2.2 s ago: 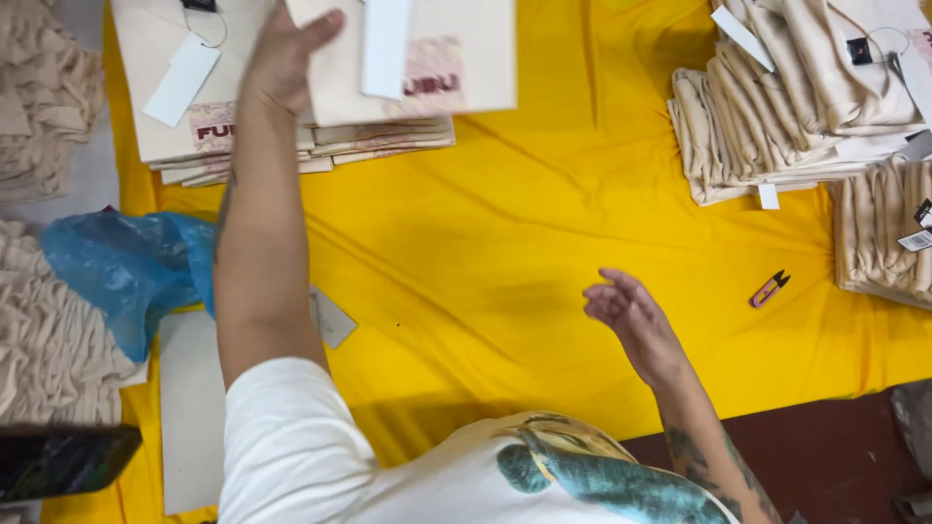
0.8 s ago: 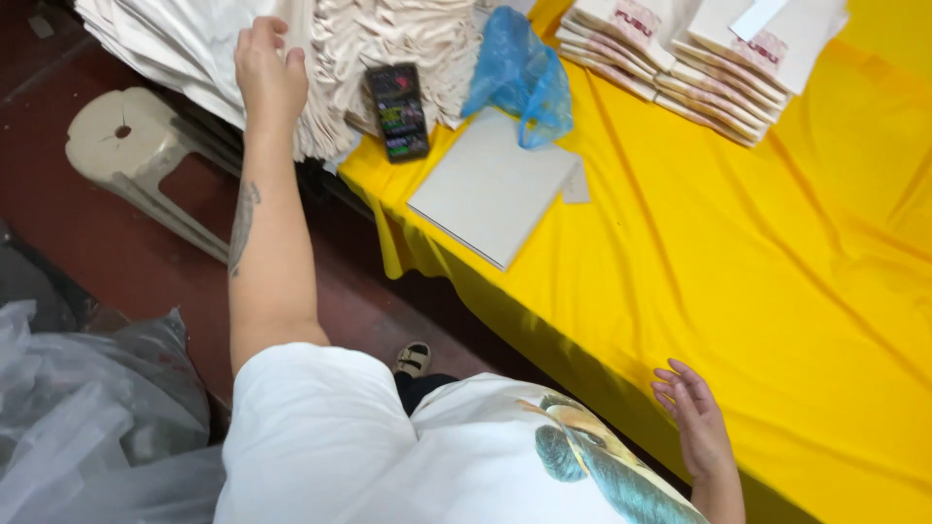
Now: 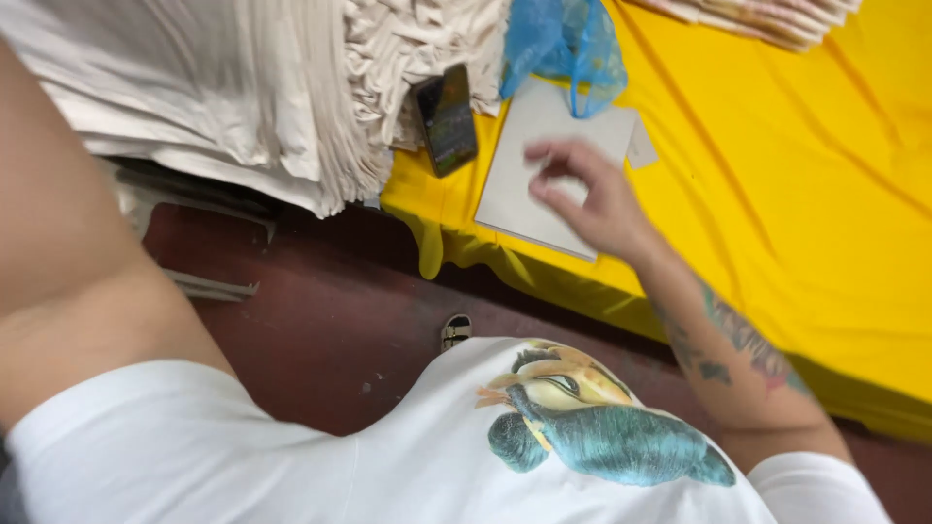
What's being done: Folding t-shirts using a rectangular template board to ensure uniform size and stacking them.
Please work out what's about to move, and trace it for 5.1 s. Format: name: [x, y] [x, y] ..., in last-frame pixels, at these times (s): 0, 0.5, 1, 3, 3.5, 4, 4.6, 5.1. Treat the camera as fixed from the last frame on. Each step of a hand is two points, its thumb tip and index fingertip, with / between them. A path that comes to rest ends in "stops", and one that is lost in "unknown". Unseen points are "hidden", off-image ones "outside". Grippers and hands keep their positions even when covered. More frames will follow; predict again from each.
cream t-shirt with black label: [535, 176] outside outside hidden outside [824, 279] [826, 228] [788, 203]
right hand: [531, 192]/[531, 154] outside outside unknown

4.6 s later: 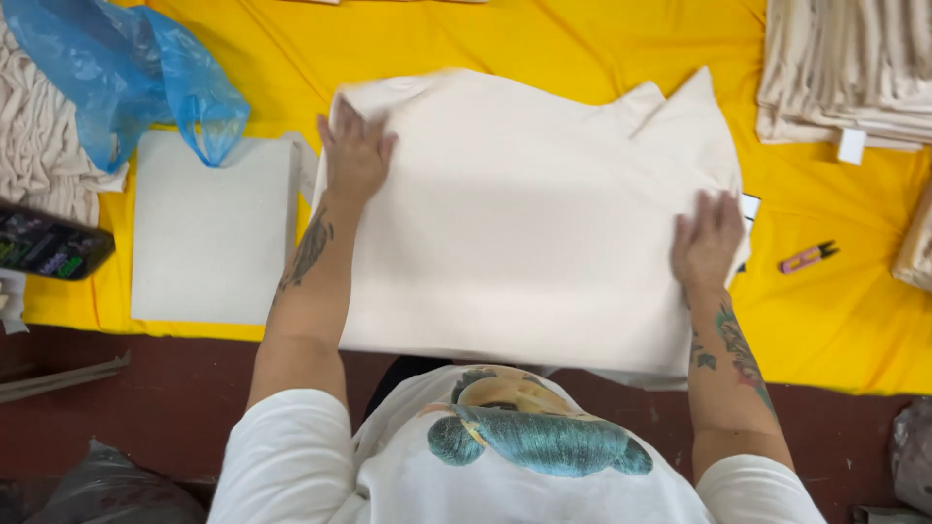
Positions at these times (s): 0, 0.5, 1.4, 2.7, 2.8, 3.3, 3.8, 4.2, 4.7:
cream t-shirt with black label: [524, 226] [508, 195] [525, 197] [576, 231] [588, 234] [585, 236] [558, 226] [571, 229] [568, 196]
gray rectangular template board: [208, 230] [208, 230] [208, 230] [243, 201] [250, 196] [213, 209] [222, 216] [322, 160] [719, 299]
left hand: [393, 137]/[386, 107] [357, 53]/[357, 36] [336, 56]/[313, 41] [275, 212]/[248, 199] [277, 215]/[253, 203] [269, 211]/[251, 201] [265, 216]/[257, 202] [304, 160]/[310, 157] [656, 282]/[671, 251]
right hand: [682, 214]/[706, 191] [715, 94]/[728, 93] [702, 76]/[724, 56] [733, 353]/[757, 337] [728, 363]/[760, 347] [720, 379]/[743, 367] [705, 369]/[746, 354] [716, 376]/[748, 357] [667, 333]/[668, 320]

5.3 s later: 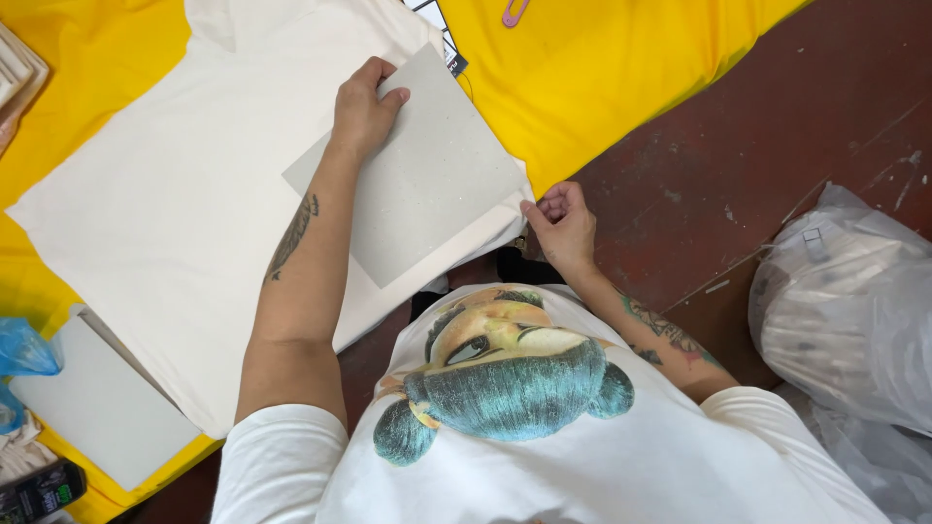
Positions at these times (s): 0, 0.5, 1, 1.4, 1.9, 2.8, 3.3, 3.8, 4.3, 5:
cream t-shirt with black label: [240, 196] [233, 193] [233, 193] [233, 193] [233, 193] [259, 183] [281, 269] [285, 266] [294, 260] [311, 257]
gray rectangular template board: [405, 167] [406, 168] [400, 165] [398, 166] [400, 165] [403, 241] stops
left hand: [402, 92]/[395, 85] [402, 96]/[395, 77] [398, 91]/[398, 62] [393, 88]/[390, 65] [393, 89]/[390, 69] [246, 37]/[184, 8] [384, 241]/[388, 225] [233, 203]/[245, 184] [132, 376]/[133, 377] [101, 316]/[76, 320]
right hand: [525, 204]/[547, 201] [408, 214]/[401, 183] [383, 187]/[385, 144] [395, 176]/[378, 139] [375, 177]/[381, 138] [372, 184]/[368, 130] [402, 159]/[401, 118] [396, 162]/[416, 163] [429, 156]/[433, 148] [449, 163]/[443, 137]

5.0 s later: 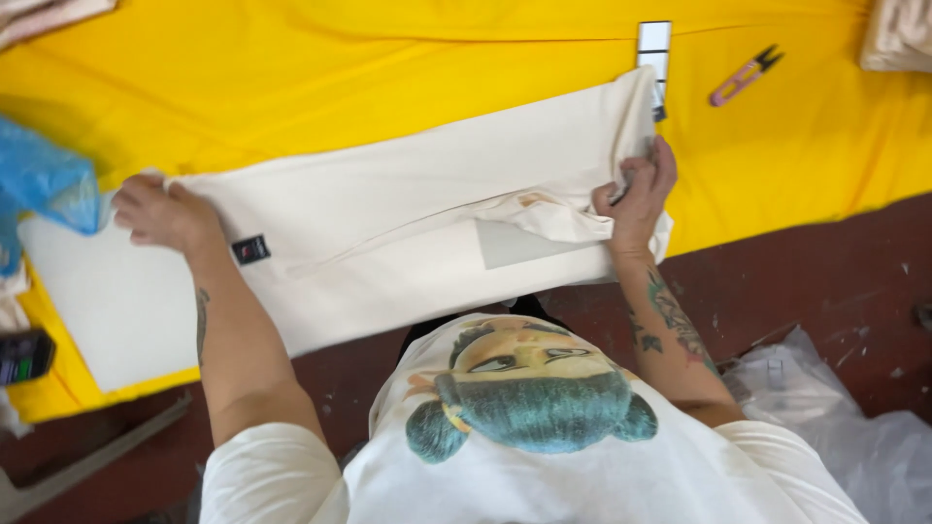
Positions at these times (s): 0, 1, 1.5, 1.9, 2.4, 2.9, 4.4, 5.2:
cream t-shirt with black label: [437, 218] [491, 228] [465, 236] [456, 244] [441, 242] [459, 240] [490, 196] [489, 193]
left hand: [176, 189]/[153, 182] [613, 156]/[599, 145] [569, 269]/[571, 266] [566, 318]/[561, 308] [537, 310]/[526, 297] [512, 180]/[558, 171] [507, 82]/[491, 62] [586, 152]/[580, 128]
right hand: [617, 188]/[631, 163] [628, 168]/[624, 162] [600, 178]/[591, 170] [602, 208]/[593, 193] [626, 200]/[610, 184] [629, 212]/[628, 195] [610, 139]/[614, 133] [618, 136]/[628, 135]

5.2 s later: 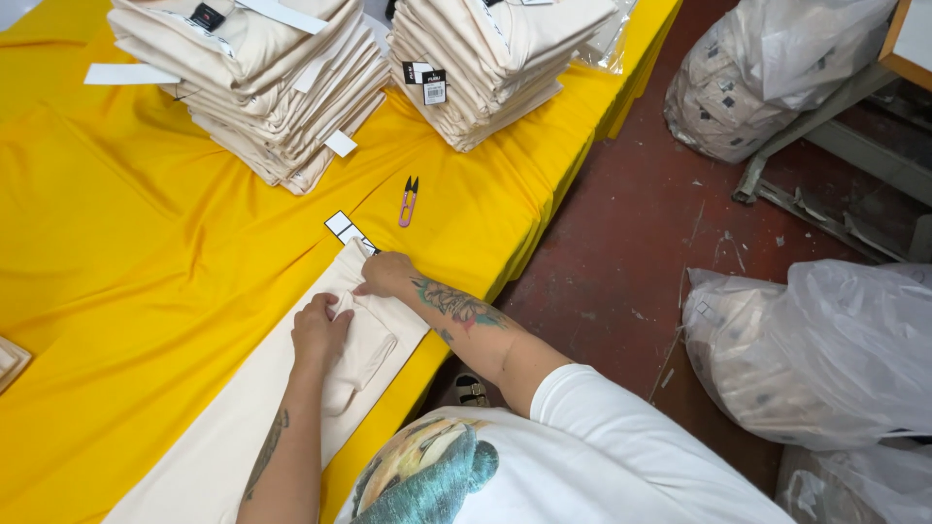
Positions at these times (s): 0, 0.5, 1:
left hand: [348, 314]/[335, 304] [330, 296]/[327, 290] [339, 286]/[333, 285]

